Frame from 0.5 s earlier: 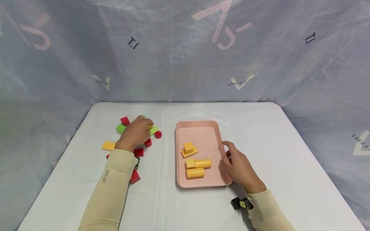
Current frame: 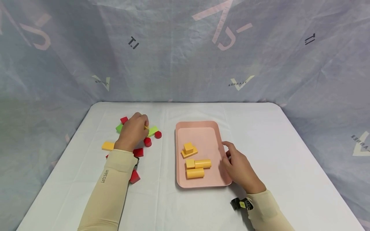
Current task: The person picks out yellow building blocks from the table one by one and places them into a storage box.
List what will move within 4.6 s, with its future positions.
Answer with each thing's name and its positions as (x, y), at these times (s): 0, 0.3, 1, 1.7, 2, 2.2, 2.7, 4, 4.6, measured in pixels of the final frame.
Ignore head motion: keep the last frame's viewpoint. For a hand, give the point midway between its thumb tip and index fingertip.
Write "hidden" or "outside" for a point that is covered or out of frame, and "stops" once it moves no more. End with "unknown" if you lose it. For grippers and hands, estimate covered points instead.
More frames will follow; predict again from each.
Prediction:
yellow cube block: (146, 127) (148, 123) (153, 119) (163, 119) (169, 122) (171, 123) (181, 129) (188, 140) (189, 141)
left hand: (147, 129) (149, 123) (156, 119) (166, 121) (172, 123) (174, 124) (182, 130) (189, 141) (190, 144)

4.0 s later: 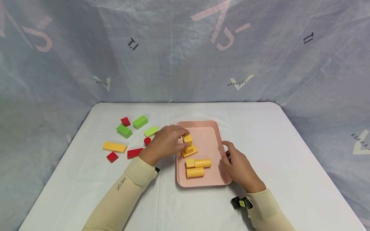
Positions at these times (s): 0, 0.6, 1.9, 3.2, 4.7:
left hand: (189, 141) (190, 143) (190, 144) (177, 134) (139, 127)

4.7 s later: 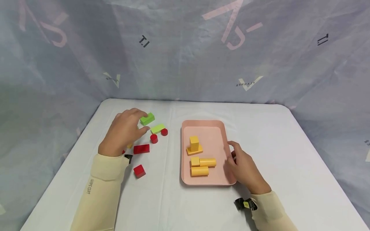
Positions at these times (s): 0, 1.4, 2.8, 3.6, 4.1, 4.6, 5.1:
long flat yellow block: (129, 146) (129, 146) (128, 141) (128, 142) (132, 134) (139, 132) (141, 128)
left hand: (147, 123) (122, 138) (125, 146) (122, 143) (131, 136) (139, 132) (142, 125)

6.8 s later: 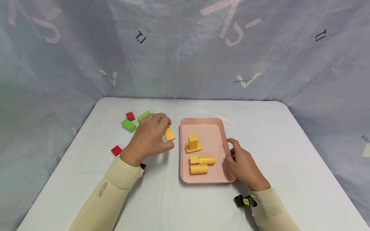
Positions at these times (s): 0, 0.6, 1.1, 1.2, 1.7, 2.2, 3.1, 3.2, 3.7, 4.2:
long flat yellow block: (168, 133) (179, 140) (187, 149) (188, 150) (195, 157) (197, 164) (200, 167) (202, 166) (207, 153) (212, 141)
left hand: (169, 133) (180, 140) (189, 148) (189, 149) (196, 155) (200, 163) (201, 165) (201, 164) (201, 160) (201, 157)

